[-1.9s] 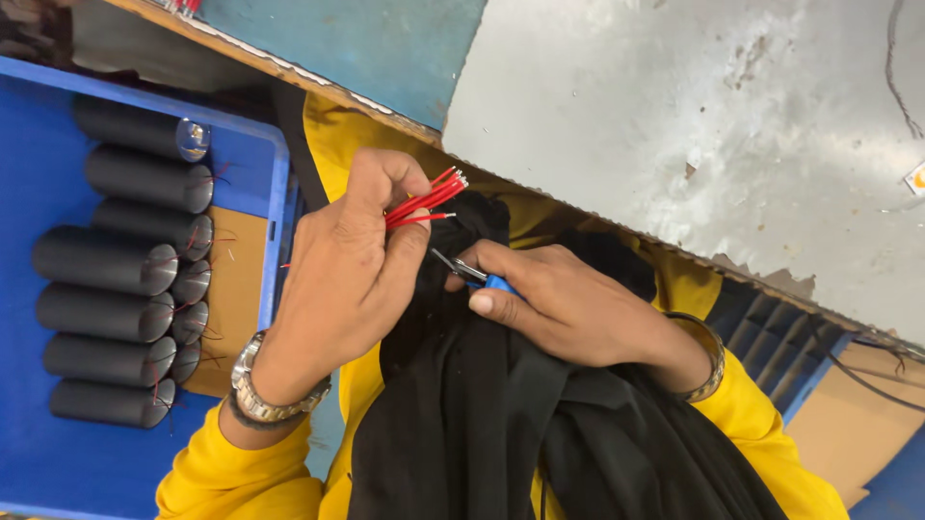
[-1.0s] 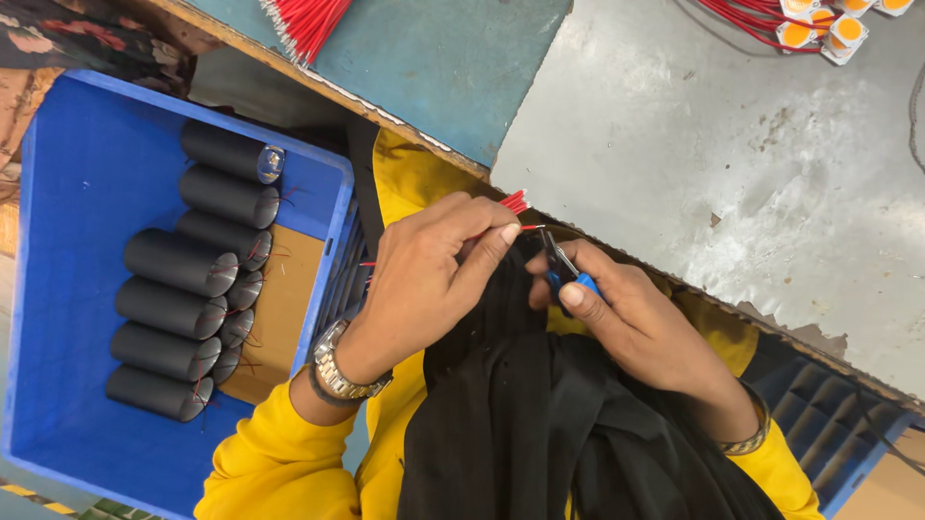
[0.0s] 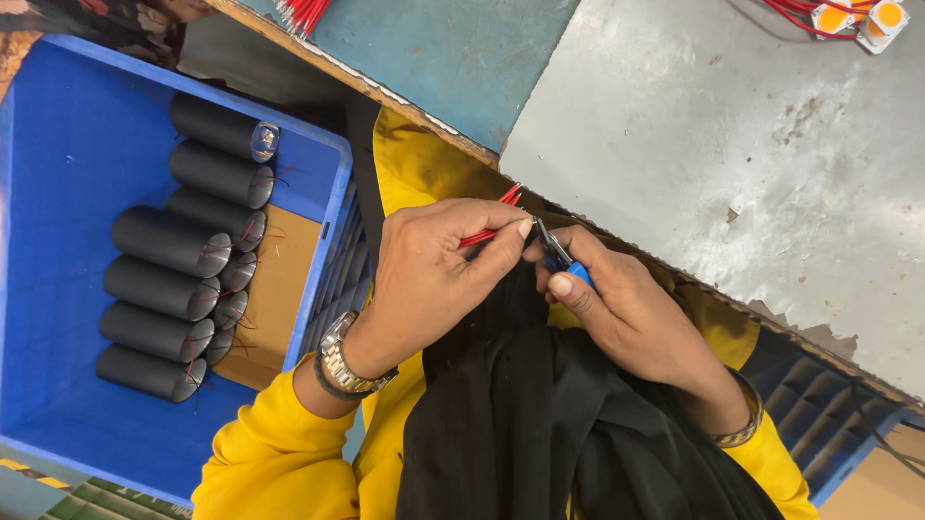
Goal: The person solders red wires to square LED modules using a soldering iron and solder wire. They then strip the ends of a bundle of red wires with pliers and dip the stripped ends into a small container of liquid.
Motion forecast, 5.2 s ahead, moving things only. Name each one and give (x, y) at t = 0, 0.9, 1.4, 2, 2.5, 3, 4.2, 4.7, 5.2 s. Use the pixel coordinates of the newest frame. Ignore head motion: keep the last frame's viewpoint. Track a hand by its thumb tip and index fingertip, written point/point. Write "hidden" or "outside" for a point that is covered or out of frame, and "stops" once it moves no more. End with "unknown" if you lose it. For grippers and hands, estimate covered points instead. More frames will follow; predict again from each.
small bunch of red wires: (491, 220) (482, 200) (397, 198) (827, 255) outside outside (743, 176) (669, 211) (672, 244)
blue-handled pliers: (565, 261) (603, 267) hidden hidden hidden hidden hidden hidden hidden
left hand: (519, 226)/(519, 215) (490, 221)/(495, 200) (380, 215)/(404, 212) (745, 282)/(747, 276) outside outside (733, 192)/(712, 189) (650, 215)/(638, 228) (655, 241)/(658, 245)
right hand: (550, 275)/(536, 256) (610, 271)/(585, 251) unknown

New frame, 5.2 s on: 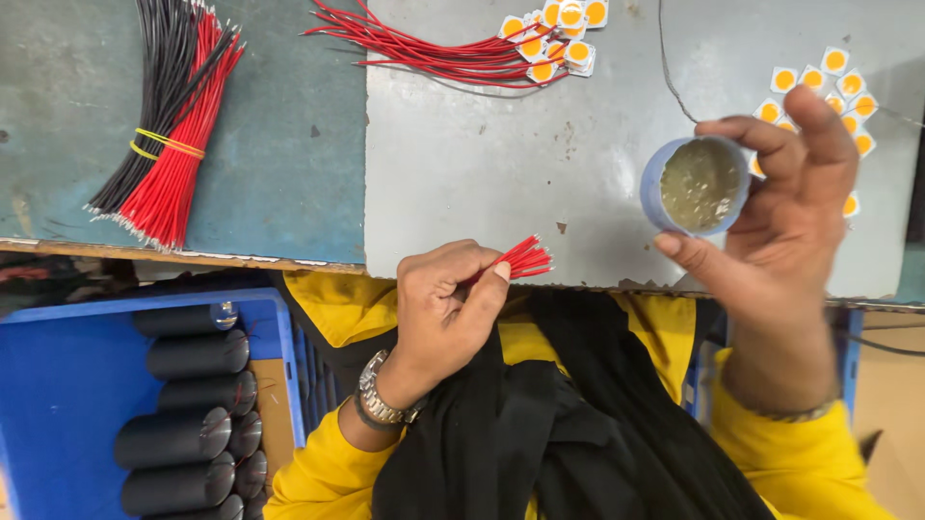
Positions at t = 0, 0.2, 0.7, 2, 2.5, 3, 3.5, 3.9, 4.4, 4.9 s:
small bunch of red wires: (516, 261) (522, 263) (545, 269) (543, 253) (548, 254) (545, 255) (521, 281) (506, 298) (528, 302) (535, 306)
small round blue container: (695, 185) (640, 196) (618, 194) (618, 194) (618, 194) (618, 194) (618, 194) (638, 197) (587, 261) (589, 272)
left hand: (501, 265)/(508, 266) (511, 266)/(513, 261) (539, 278)/(541, 267) (534, 268)/(543, 256) (543, 276)/(558, 270) (544, 273)/(555, 275) (509, 287)/(518, 281) (488, 302)/(495, 309) (513, 302)/(511, 323) (522, 297)/(504, 318)
right hand: (654, 241)/(787, 115) (609, 233)/(685, 128) (560, 276)/(567, 256) (560, 279)/(593, 185) (552, 265)/(552, 216) (555, 257)/(547, 227) (598, 237)/(689, 117) (595, 237)/(693, 137) (559, 279)/(678, 253) (562, 285)/(694, 270)

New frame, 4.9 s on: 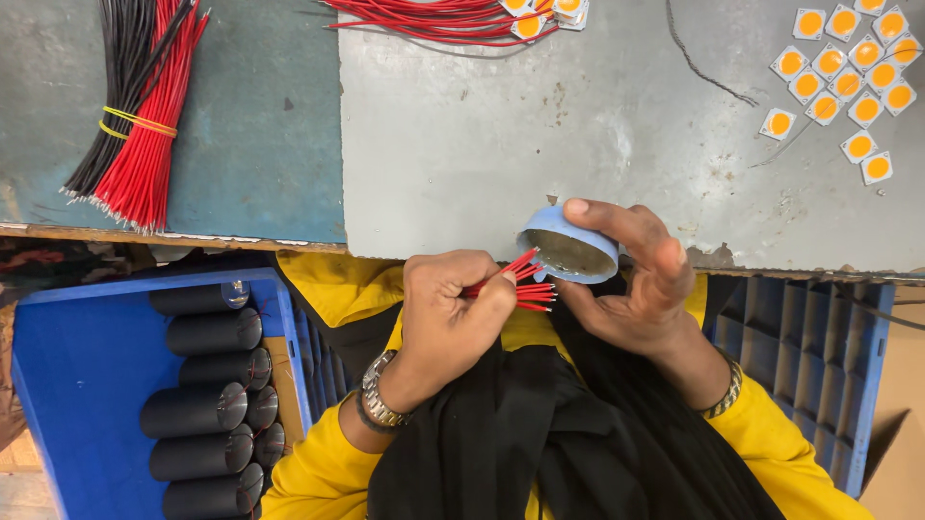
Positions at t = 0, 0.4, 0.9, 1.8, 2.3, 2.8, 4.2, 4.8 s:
small bunch of red wires: (517, 283) (533, 282) (539, 281) (522, 291) (528, 295) stops
small round blue container: (568, 246) (568, 247) (564, 251) (576, 243) (563, 254) (569, 252) (581, 242) (588, 238)
left hand: (504, 274)/(486, 296) (513, 269)/(500, 305) (519, 267)/(509, 295) (517, 277)/(511, 298) (525, 289)/(505, 308) (523, 294)/(508, 309) (529, 284)/(513, 312) (537, 280)/(527, 290)
right hand: (550, 260)/(677, 242) (557, 264)/(691, 240) (566, 269)/(689, 250) (557, 256)/(719, 235) (551, 268)/(698, 254) (549, 268)/(695, 258) (557, 259)/(717, 238) (564, 257)/(735, 233)

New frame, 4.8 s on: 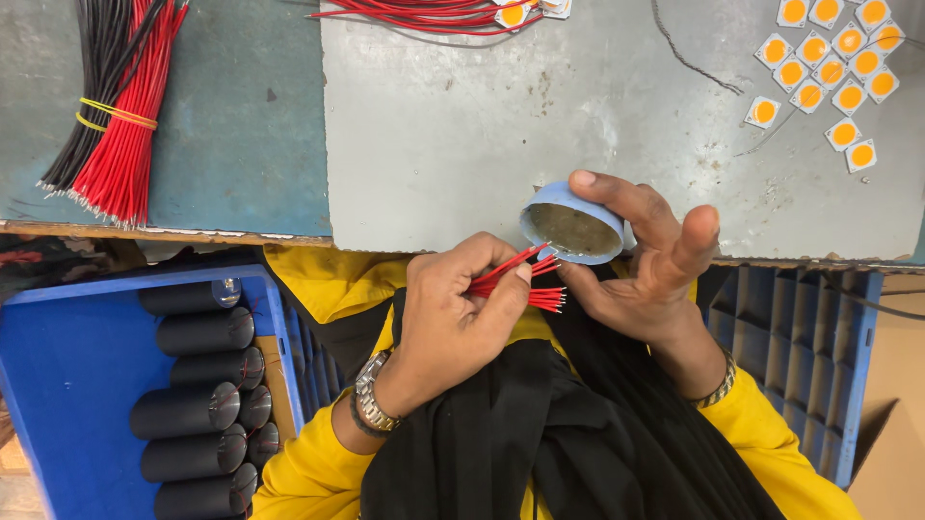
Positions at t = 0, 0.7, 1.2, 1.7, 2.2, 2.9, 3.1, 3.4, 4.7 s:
small bunch of red wires: (516, 280) (513, 277) (521, 277) (508, 276) (511, 274) (519, 270) (520, 270) (515, 274) (493, 274)
small round blue container: (572, 224) (562, 237) (549, 243) (570, 222) (566, 228) (553, 235) (553, 235) (558, 228) (582, 227)
left hand: (522, 267)/(513, 278) (523, 265)/(499, 285) (526, 267)/(506, 278) (514, 269)/(494, 282) (519, 265)/(499, 277) (522, 261)/(509, 272) (527, 261)/(510, 274) (523, 263)/(505, 276) (508, 264)/(509, 266)
right hand: (551, 246)/(715, 214) (543, 260)/(699, 233) (530, 266)/(670, 247) (550, 239)/(705, 216) (546, 246)/(706, 220) (533, 257)/(678, 229) (534, 256)/(673, 225) (543, 249)/(682, 215) (558, 248)/(732, 200)

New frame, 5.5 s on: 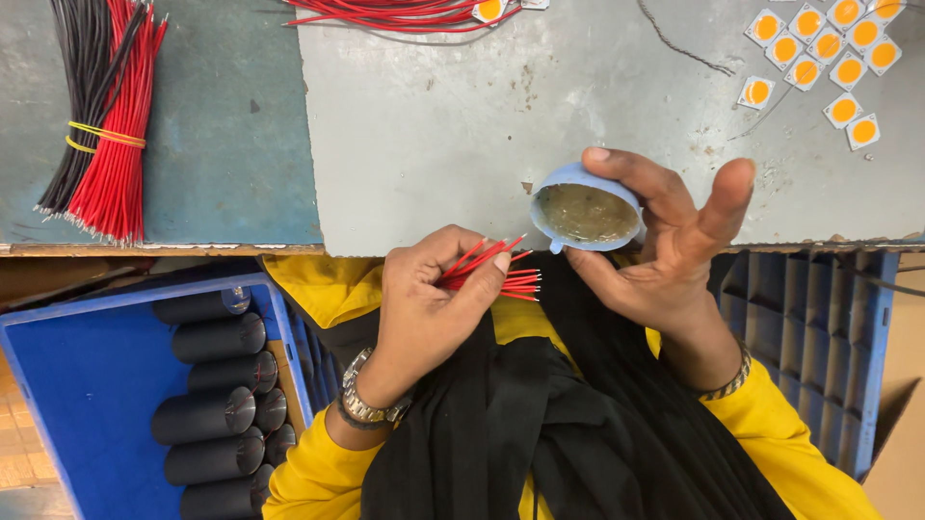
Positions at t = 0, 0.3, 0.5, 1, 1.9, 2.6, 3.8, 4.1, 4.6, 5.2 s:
small bunch of red wires: (488, 269) (492, 267) (492, 268) (489, 267) (485, 272) (500, 201) (453, 207) (453, 206) (459, 205) (458, 199)
small round blue container: (585, 209) (586, 209) (572, 221) (580, 221) (580, 210) (613, 95) (538, 167) (533, 160) stops
left hand: (500, 259)/(497, 262) (502, 256)/(494, 272) (499, 253)/(494, 274) (497, 250)/(489, 274) (500, 264)/(502, 232) (511, 210)/(496, 198) (459, 203)/(451, 206) (455, 201)/(442, 225) (459, 198)/(444, 218) (457, 192)/(447, 210)
right hand: (566, 232)/(745, 173) (565, 228)/(742, 179) (558, 237)/(714, 201) (563, 238)/(729, 207) (565, 239)/(738, 188) (592, 143)/(626, 67) (533, 205)/(646, 101) (528, 202)/(639, 99) (526, 203)/(640, 129) (518, 200)/(628, 130)

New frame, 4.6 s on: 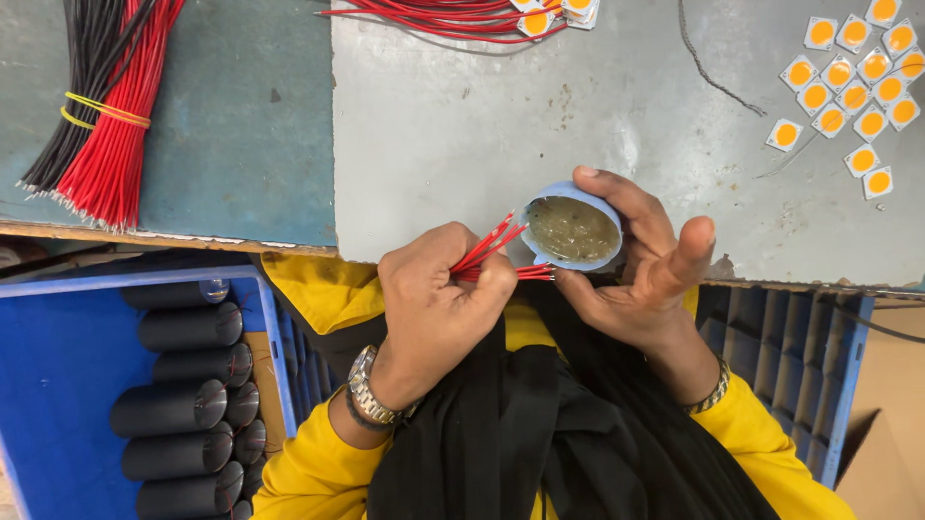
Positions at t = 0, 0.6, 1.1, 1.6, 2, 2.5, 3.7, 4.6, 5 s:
small bunch of red wires: (488, 257) (488, 252) (488, 250) (488, 247) (482, 249) (472, 229) (475, 256) (478, 237) (478, 236)
left hand: (489, 250)/(471, 269) (488, 244)/(475, 262) (488, 241)/(473, 261) (488, 242)/(473, 259) (485, 241)/(481, 248) (492, 233)/(485, 227) (484, 259)/(461, 284) (488, 238)/(459, 270) (492, 237)/(458, 267)
right hand: (551, 254)/(709, 227) (543, 250)/(697, 228) (543, 250)/(698, 232) (541, 251)/(693, 234) (549, 246)/(703, 199) (560, 244)/(723, 189) (551, 250)/(706, 203) (549, 239)/(701, 219) (548, 241)/(697, 219)

